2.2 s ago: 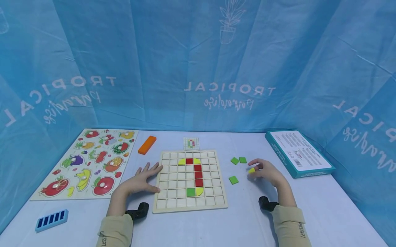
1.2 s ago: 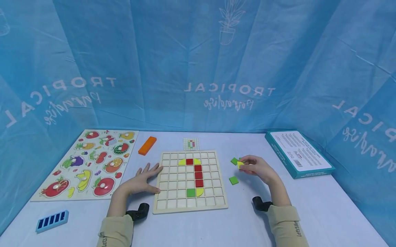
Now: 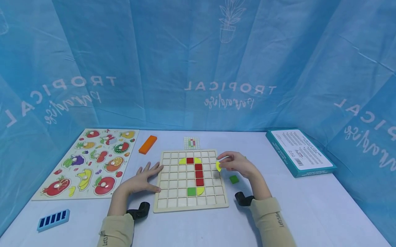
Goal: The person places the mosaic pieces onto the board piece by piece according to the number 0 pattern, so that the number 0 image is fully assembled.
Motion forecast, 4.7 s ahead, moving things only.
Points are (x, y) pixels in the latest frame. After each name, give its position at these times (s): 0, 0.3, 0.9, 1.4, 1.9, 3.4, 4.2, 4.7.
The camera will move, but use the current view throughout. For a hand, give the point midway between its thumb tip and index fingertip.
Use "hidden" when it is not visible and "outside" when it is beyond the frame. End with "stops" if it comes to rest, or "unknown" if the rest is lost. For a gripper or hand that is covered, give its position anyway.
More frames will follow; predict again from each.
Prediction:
yellow quarter-circle mosaic piece: (218, 166) (207, 169) (187, 179) (182, 188) (182, 192) stops
right hand: (214, 162) (204, 164) (183, 176) (178, 185) (178, 188) (195, 169) (214, 163) (225, 159)

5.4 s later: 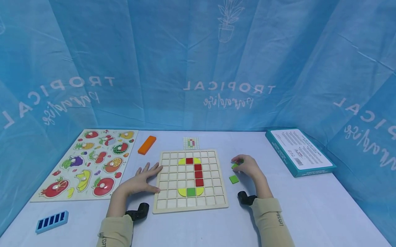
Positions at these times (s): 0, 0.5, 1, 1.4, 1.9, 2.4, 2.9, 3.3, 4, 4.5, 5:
green square mosaic piece: (235, 166) (234, 165) (229, 161) (227, 160) (216, 160) (200, 160) (186, 162) (182, 166) stops
right hand: (228, 165) (227, 163) (225, 159) (221, 158) (210, 158) (196, 157) (182, 159) (178, 162) (179, 166) (180, 164) (190, 157)

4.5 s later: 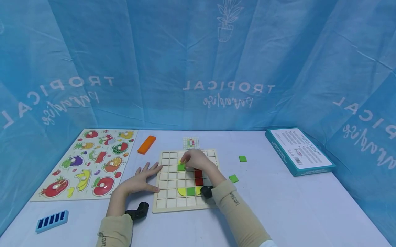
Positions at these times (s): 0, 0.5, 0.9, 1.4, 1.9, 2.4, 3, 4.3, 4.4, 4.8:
green square mosaic piece: (243, 158) (243, 158) (243, 158) (242, 159) (242, 159) (242, 159) (241, 158) (218, 156) (216, 157) (204, 156)
right hand: (180, 164) (190, 157) (203, 154) (215, 153) (229, 153) (237, 158) (235, 156) (215, 154) (212, 154) (199, 154)

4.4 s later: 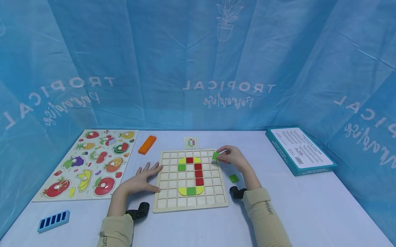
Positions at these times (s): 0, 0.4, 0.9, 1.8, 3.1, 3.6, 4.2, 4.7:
green square mosaic piece: (216, 156) (204, 156) (189, 163) (182, 175) stops
right hand: (212, 154) (199, 154) (185, 160) (178, 171) (188, 166) (205, 163) (221, 166) (227, 177)

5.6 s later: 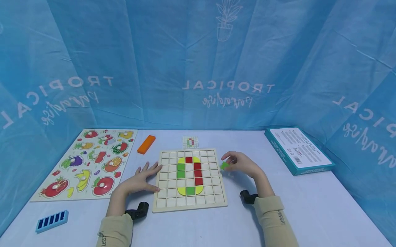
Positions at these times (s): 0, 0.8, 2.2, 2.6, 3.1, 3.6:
green square mosaic piece: (224, 165) (203, 165) (181, 182) stops
right hand: (219, 164) (198, 164) (178, 179) stops

